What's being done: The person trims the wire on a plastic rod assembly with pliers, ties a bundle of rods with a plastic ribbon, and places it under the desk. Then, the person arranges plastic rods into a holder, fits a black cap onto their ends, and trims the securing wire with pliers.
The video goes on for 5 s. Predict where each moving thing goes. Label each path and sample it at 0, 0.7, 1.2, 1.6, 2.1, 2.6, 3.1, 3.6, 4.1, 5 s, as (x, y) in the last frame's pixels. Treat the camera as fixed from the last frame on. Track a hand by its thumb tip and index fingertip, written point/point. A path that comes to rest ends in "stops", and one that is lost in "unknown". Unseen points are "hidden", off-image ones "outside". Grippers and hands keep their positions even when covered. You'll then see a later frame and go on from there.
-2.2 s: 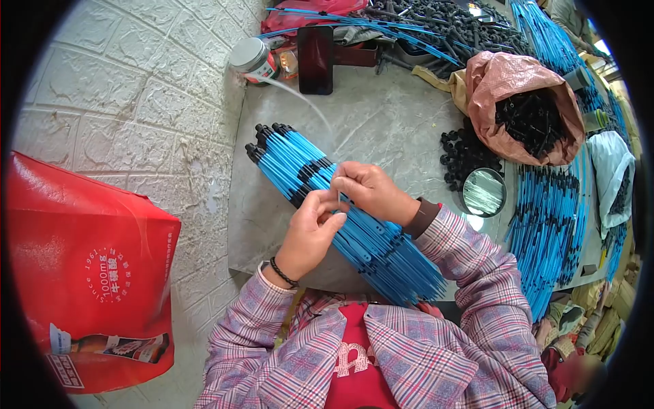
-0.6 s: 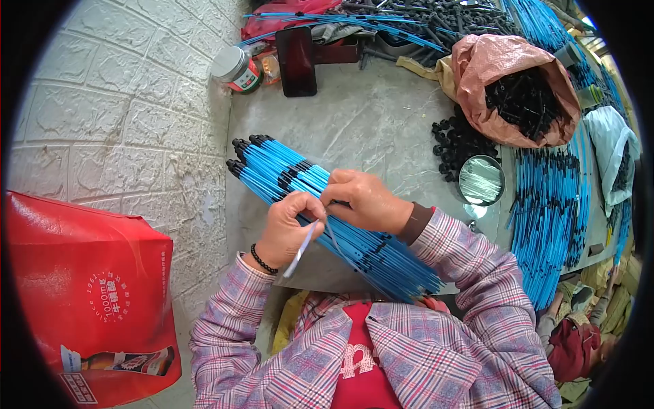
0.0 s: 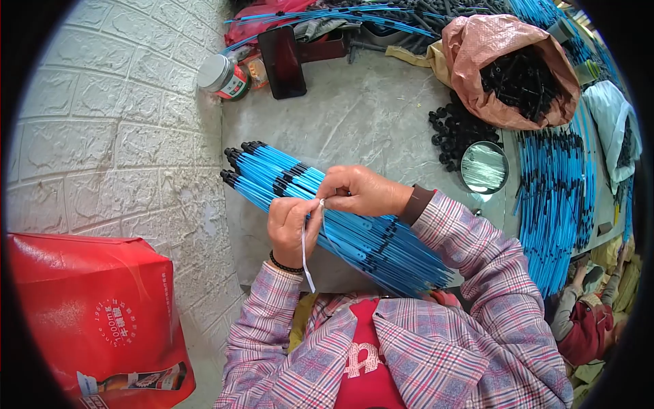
large bundle of blue rods with black caps: (332, 220) (331, 219) (339, 219) (345, 216) (233, 105) (273, 128) (303, 123) (299, 141) (313, 130) (410, 288)
white plastic ribbon: (320, 206) (325, 205) (325, 206) (320, 174) hidden hidden hidden hidden (350, 187) (418, 275)
left hand: (316, 206)/(314, 202) (318, 212)/(314, 211) (311, 243)/(321, 230) (321, 216)/(343, 199) (320, 251)/(276, 180) (351, 285)/(300, 192) (343, 246)/(311, 171) (333, 227)/(321, 184) (374, 211)/(307, 173) (402, 329)/(410, 293)
right hand: (328, 204)/(323, 198) (343, 181)/(341, 178) (383, 207)/(381, 194) (399, 229)/(378, 198) (524, 203)/outside (365, 286)/(362, 138) (375, 244)/(357, 140) (384, 239)/(353, 135) (376, 198)/(362, 128) (433, 316)/(423, 256)

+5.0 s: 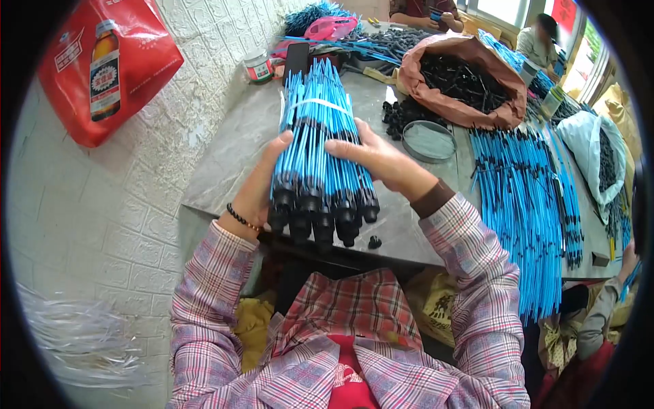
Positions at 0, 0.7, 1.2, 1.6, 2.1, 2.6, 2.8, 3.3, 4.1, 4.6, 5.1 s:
large bundle of blue rods with black caps: (319, 153) (299, 175) (288, 173) (289, 177) (288, 180) (287, 186) (290, 178) (290, 178) (295, 172) (298, 171) (301, 174)
white plastic ribbon: (320, 103) (295, 139) (283, 138) (287, 137) (285, 137) (267, 144) (267, 145) (267, 145) (283, 137) stops
left hand: (288, 129)/(313, 138) (270, 174)/(288, 178) (252, 178)/(271, 183) (254, 178)/(274, 180) (250, 179)/(269, 177) (238, 197)/(258, 198) (225, 238)/(239, 234) (212, 231)/(228, 222) (257, 220)/(284, 222) (258, 241)/(284, 234) (295, 255)/(296, 247)
right hand: (329, 144)/(336, 125) (329, 186)/(339, 166) (361, 245)/(360, 229) (349, 283)/(349, 276) (367, 307)/(367, 304) (359, 313)/(359, 310) (357, 314)/(356, 310) (350, 243)/(350, 242) (312, 217)/(326, 191) (317, 220)/(321, 195) (317, 221)/(322, 195)

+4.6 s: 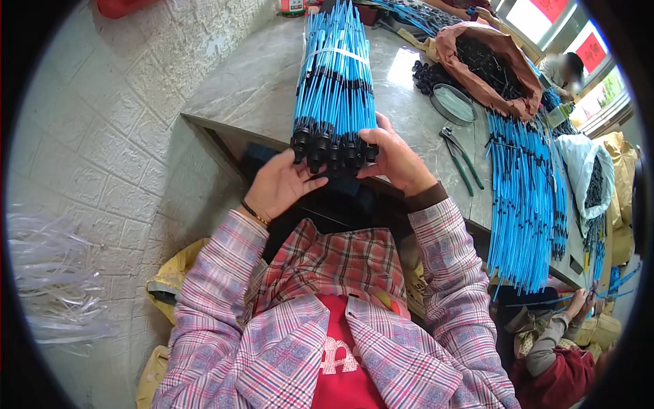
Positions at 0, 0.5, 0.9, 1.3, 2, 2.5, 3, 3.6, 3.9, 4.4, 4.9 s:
large bundle of blue rods with black caps: (333, 92) (335, 96) (337, 95) (337, 91) (333, 126) (277, 176) (175, 272) (259, 240) (324, 226) hidden hidden
white plastic ribbon: (337, 52) (335, 51) (334, 51) (333, 50) (330, 94) (265, 227) (172, 301) (258, 226) (324, 182) hidden hidden
left hand: (288, 146)/(317, 145) (326, 171)/(324, 164) (326, 169)/(324, 163) (326, 170)/(323, 163) (281, 152)/(306, 140) (242, 257)/(244, 215) (163, 331)/(174, 306) (224, 257)/(243, 254) (302, 211)/(315, 217) (295, 219)/(292, 207) (297, 214)/(296, 206)
right hand: (365, 132)/(362, 115) (366, 132)/(362, 116) (366, 132)/(361, 116) (367, 132)/(360, 116) (359, 221)/(358, 172) (307, 228)/(309, 173) (200, 306)/(195, 248) (281, 251)/(282, 231) (338, 228)/(327, 222) (359, 203)/(361, 189) (330, 193)/(331, 182)

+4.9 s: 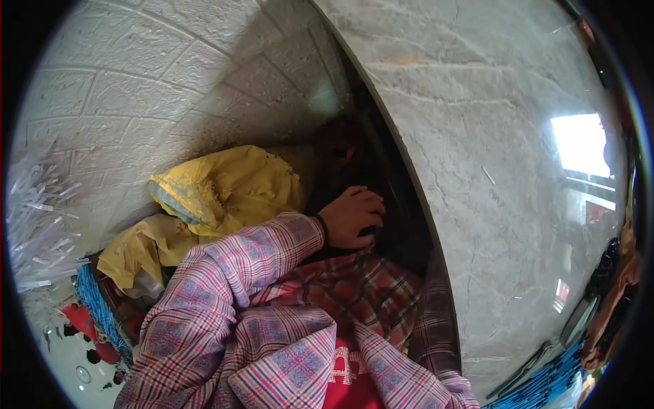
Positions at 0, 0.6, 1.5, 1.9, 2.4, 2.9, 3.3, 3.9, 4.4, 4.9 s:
left hand: (370, 239)/(377, 226) (371, 237)/(378, 227) (412, 395)/(423, 389) outside outside/(405, 408) (390, 316)/(400, 316) (385, 313)/(393, 313) (385, 311)/(392, 311) (384, 309)/(390, 309) (382, 307)/(390, 306)
right hand: (424, 217)/(435, 204) (420, 212)/(429, 201) (409, 321)/(416, 317) (402, 322)/(407, 318) (414, 336)/(416, 333) outside outside outside outside outside

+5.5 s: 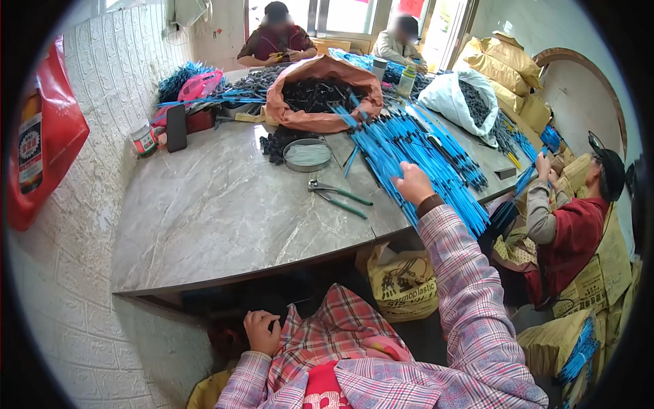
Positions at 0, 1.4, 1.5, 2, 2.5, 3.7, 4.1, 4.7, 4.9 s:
small bunch of blue rods: (376, 148) (282, 131) (263, 142) (242, 184) (305, 172) (247, 219) (238, 243) (249, 230) (242, 229)
left hand: (277, 323)/(277, 320) (302, 273)/(311, 259) (298, 258)/(308, 242) (261, 228)/(269, 223) (235, 222)/(235, 213) (251, 218)/(253, 222) (246, 235)/(247, 238) (243, 206)/(252, 190) (237, 207)/(248, 187)
right hand: (392, 179)/(401, 169) (347, 191)/(352, 183) (339, 205)/(344, 195) (298, 272)/(298, 269) (321, 244)/(321, 242) (293, 243)/(295, 234) (290, 240)/(298, 231) (281, 302)/(279, 303) (281, 321)/(278, 315)

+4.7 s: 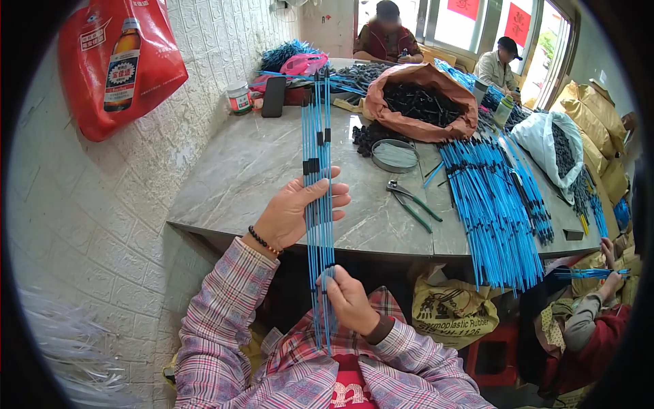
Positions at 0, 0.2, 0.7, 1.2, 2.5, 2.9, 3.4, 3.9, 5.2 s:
small bunch of blue rods: (320, 204) (313, 202) (352, 205) (333, 206) (298, 190) (313, 190) (322, 200) (322, 195) (347, 239)
blue rod with black joints: hidden hidden hidden hidden (473, 129) (331, 178) (341, 181) hidden hidden
left hand: (321, 180)/(334, 169) (316, 179)/(331, 165) (353, 222)/(373, 215) (337, 201)/(350, 211) (303, 183)/(314, 175) (328, 176)/(333, 164) (334, 193)/(345, 184) (336, 200)/(344, 187) (356, 245)/(363, 237)
right hand: (324, 280)/(321, 281) (316, 298)/(315, 292) (370, 201)/(377, 179) (415, 202)/(415, 201) (483, 178)/(481, 185) (349, 246)/(351, 240) (340, 240)/(343, 242) (344, 232)/(349, 237) (362, 255)/(365, 250)

